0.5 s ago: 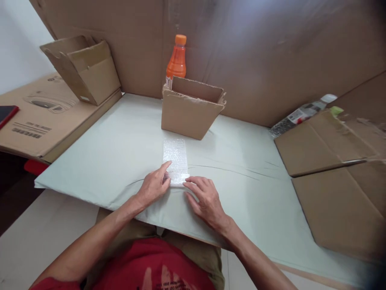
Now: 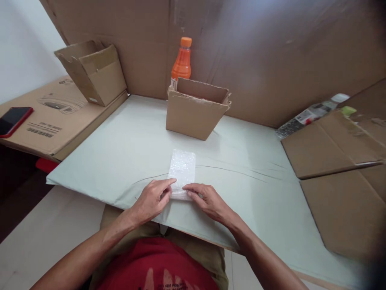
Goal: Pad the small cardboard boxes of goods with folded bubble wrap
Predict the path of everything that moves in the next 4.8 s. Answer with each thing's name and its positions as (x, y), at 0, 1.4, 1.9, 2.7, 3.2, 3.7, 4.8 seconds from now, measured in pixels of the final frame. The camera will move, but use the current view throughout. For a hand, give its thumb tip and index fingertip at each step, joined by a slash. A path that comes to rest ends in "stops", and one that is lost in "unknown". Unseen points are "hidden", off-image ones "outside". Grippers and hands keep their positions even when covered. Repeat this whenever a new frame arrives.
small cardboard box of red snack packs: (197, 110) (197, 110) (197, 110) (205, 110) (198, 135) (191, 171) (189, 161)
bubble wrap strip: (182, 176) (181, 191) (174, 189) (195, 180) (252, 180) (287, 168) (199, 178)
left hand: (168, 191)/(177, 181) (168, 193)/(174, 182) (166, 191)/(160, 169) (195, 116)/(208, 95) (193, 135)/(214, 122) (153, 183)/(171, 182) (136, 172)/(135, 152)
right hand: (189, 191)/(180, 189) (193, 202)/(188, 193) (186, 195)/(181, 188) (202, 183)/(199, 184) (253, 184)/(250, 179) (274, 178)/(269, 173) (258, 180)/(254, 174)

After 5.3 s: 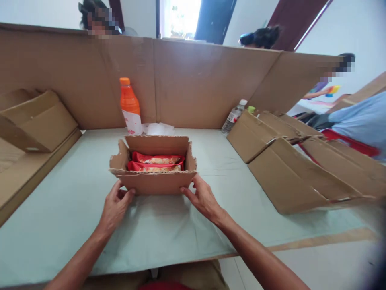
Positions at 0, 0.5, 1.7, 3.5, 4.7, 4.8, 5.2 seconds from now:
small cardboard box of red snack packs: (156, 169) (226, 150) (236, 136) stops
small cardboard box of red and brown packets: (33, 121) (33, 121) (33, 121) (38, 114) (120, 174) (123, 169) (132, 153)
left hand: (137, 188)/(133, 182) (209, 165)/(199, 151) (225, 174)/(228, 162) (37, 103)/(34, 94) (104, 193)/(94, 181) (110, 185)/(98, 174) (124, 171)/(111, 162)
right hand: (185, 187)/(185, 176) (229, 184)/(235, 170) (234, 169)/(236, 161) (131, 195)/(122, 194) (150, 159)/(145, 163) (152, 154)/(147, 159) (164, 140)/(161, 135)

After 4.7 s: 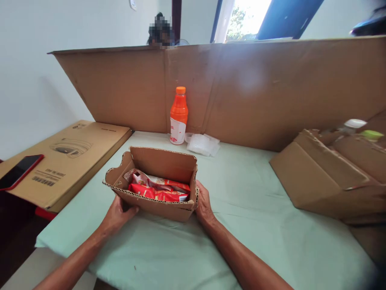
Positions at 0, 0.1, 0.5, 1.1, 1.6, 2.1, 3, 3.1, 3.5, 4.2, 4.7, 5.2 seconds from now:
small cardboard box of red and brown packets: (156, 185) (160, 181) (172, 164) (170, 165) (171, 164) (172, 165) (171, 161) stops
bubble wrap strip: (201, 144) (201, 144) (201, 144) (215, 145) (236, 189) (224, 234) (223, 223) (225, 225) (224, 237) (220, 229) (218, 226) (223, 237)
left hand: (140, 204)/(133, 186) (147, 198)/(138, 180) (161, 184)/(150, 171) (159, 184)/(150, 171) (160, 185)/(151, 169) (155, 184)/(148, 170) (173, 214)/(180, 199) (199, 242)/(211, 229) outside/(225, 277) outside/(183, 279) outside/(176, 289) (202, 264)/(207, 238)
right hand: (192, 181)/(184, 182) (196, 176)/(187, 179) (208, 159)/(204, 152) (227, 140)/(221, 142) (229, 216)/(230, 221) (218, 204)/(215, 195) (247, 183)/(237, 177) (242, 183)/(233, 177) (223, 192)/(219, 183) outside outside (254, 289)/(245, 282)

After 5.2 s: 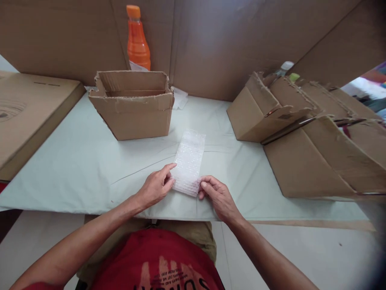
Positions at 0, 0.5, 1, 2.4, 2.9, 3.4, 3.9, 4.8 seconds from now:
small cardboard box of red and brown packets: (134, 105) (134, 105) (134, 105) (134, 105) (134, 105) (134, 105) (141, 105) (131, 155)
bubble wrap strip: (189, 164) (189, 162) (185, 165) (179, 180) (172, 187) (181, 182) (185, 180) (142, 130)
left hand: (172, 180)/(176, 165) (174, 183)/(178, 167) (172, 181)/(178, 171) (169, 185)/(172, 172) (169, 190)/(161, 170) (149, 163)/(144, 140) (126, 109)/(135, 89) (96, 178)/(106, 162)
right hand: (204, 182)/(200, 182) (192, 190)/(186, 186) (194, 195)/(189, 188) (186, 200)/(182, 189) (184, 192)/(181, 184) (185, 185)/(184, 182) (190, 183)/(189, 180) (154, 130)/(162, 135)

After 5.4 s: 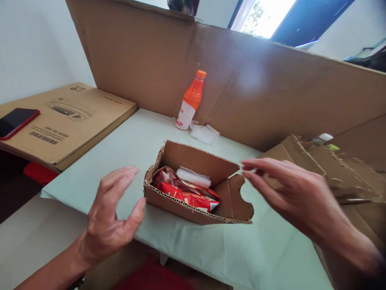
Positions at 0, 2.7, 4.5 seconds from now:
left hand: (141, 197)/(139, 172) outside (261, 244)/(268, 244)
right hand: (238, 176)/(237, 171) (309, 281)/outside (358, 232)/(355, 235)

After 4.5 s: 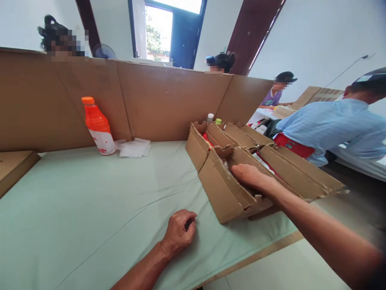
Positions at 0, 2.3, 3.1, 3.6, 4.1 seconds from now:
bubble wrap strip: hidden (206, 136) (134, 145) stops
bubble wrap strip: hidden (174, 187) (118, 161) (122, 148) (119, 142)
left hand: (193, 224)/(198, 220) (173, 192)/(171, 187) (117, 163)/(115, 157) (113, 160)/(114, 157) (113, 161)/(114, 159)
right hand: (235, 173)/(235, 176) (209, 139)/(211, 140) (139, 142)/(140, 143) (123, 150)/(125, 151) (134, 145)/(134, 147)

